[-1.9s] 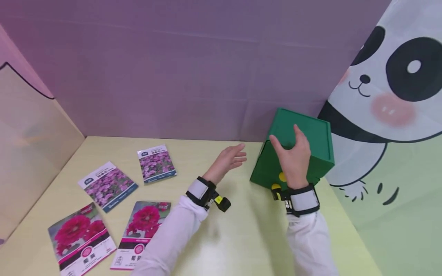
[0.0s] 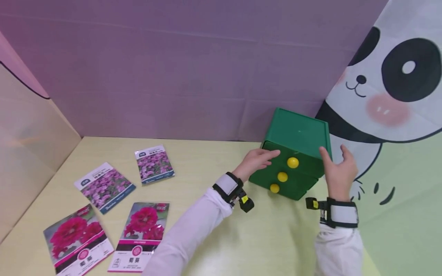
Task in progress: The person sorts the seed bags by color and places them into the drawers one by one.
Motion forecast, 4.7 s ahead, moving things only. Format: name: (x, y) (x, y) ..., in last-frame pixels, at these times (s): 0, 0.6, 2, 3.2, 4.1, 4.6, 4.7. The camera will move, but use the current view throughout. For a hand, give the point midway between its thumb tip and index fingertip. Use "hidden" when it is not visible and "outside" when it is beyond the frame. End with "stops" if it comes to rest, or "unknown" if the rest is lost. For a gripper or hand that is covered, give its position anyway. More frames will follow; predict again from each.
left hand: (276, 153) (284, 160) (296, 166) (294, 162) (292, 164) stops
right hand: (334, 146) (331, 149) (330, 153) (329, 152) (329, 153) stops

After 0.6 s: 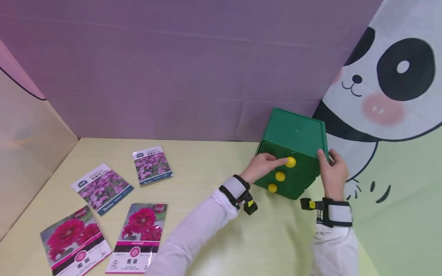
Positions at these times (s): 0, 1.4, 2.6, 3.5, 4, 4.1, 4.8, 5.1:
green drawer with yellow knob: (293, 159) (293, 159) (293, 157) (292, 160) (291, 163) (291, 163) (292, 168) (291, 169)
left hand: (282, 160) (294, 165) (291, 161) (290, 164) (290, 166) (290, 167) (290, 173) (289, 175)
right hand: (328, 149) (327, 152) (325, 151) (326, 152) (324, 153) (323, 154) stops

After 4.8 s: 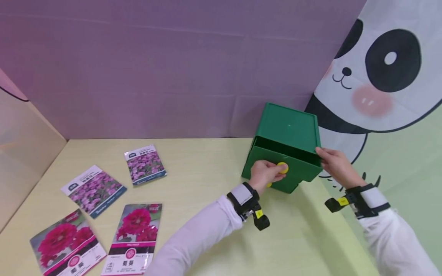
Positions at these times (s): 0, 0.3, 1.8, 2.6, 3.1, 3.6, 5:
green drawer with yellow knob: (286, 162) (285, 163) (284, 172) (284, 177) (285, 180) stops
left hand: (284, 167) (283, 169) (282, 182) (282, 190) (282, 193) (282, 196) (280, 199)

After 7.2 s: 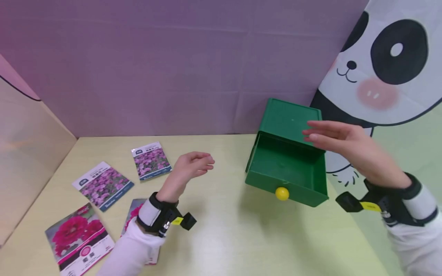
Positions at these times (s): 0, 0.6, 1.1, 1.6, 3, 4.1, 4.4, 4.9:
left hand: (212, 157) (189, 158) (175, 161) (166, 163) (136, 179) (126, 198) (123, 206) (119, 217)
right hand: (310, 132) (280, 146) (253, 155) (228, 162) (197, 174) (183, 201) (179, 206) (176, 215)

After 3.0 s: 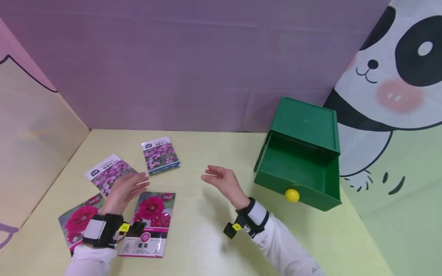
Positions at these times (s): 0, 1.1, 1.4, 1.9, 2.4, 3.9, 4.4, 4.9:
seed packet with large magenta flowers: (148, 224) (148, 224) (148, 224) (148, 224) (148, 224) (156, 217) (155, 205) (163, 195)
left hand: (145, 173) (135, 191) (132, 199) (128, 210) (128, 214) (136, 216) (138, 211) (139, 212)
right hand: (206, 171) (191, 197) (187, 202) (183, 211) (179, 215) (174, 215) (176, 206) (183, 197)

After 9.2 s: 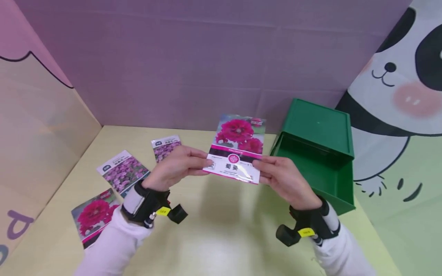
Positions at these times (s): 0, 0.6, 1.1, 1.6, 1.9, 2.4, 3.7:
seed packet with large magenta flowers: (236, 148) (249, 149) (259, 150) (273, 151) (280, 153) (292, 157) (307, 167)
left hand: (213, 161) (226, 162) (235, 161) (248, 161) (255, 163) (267, 164) (282, 167)
right hand: (253, 161) (267, 161) (278, 161) (292, 165) (298, 167) (311, 172) (330, 182)

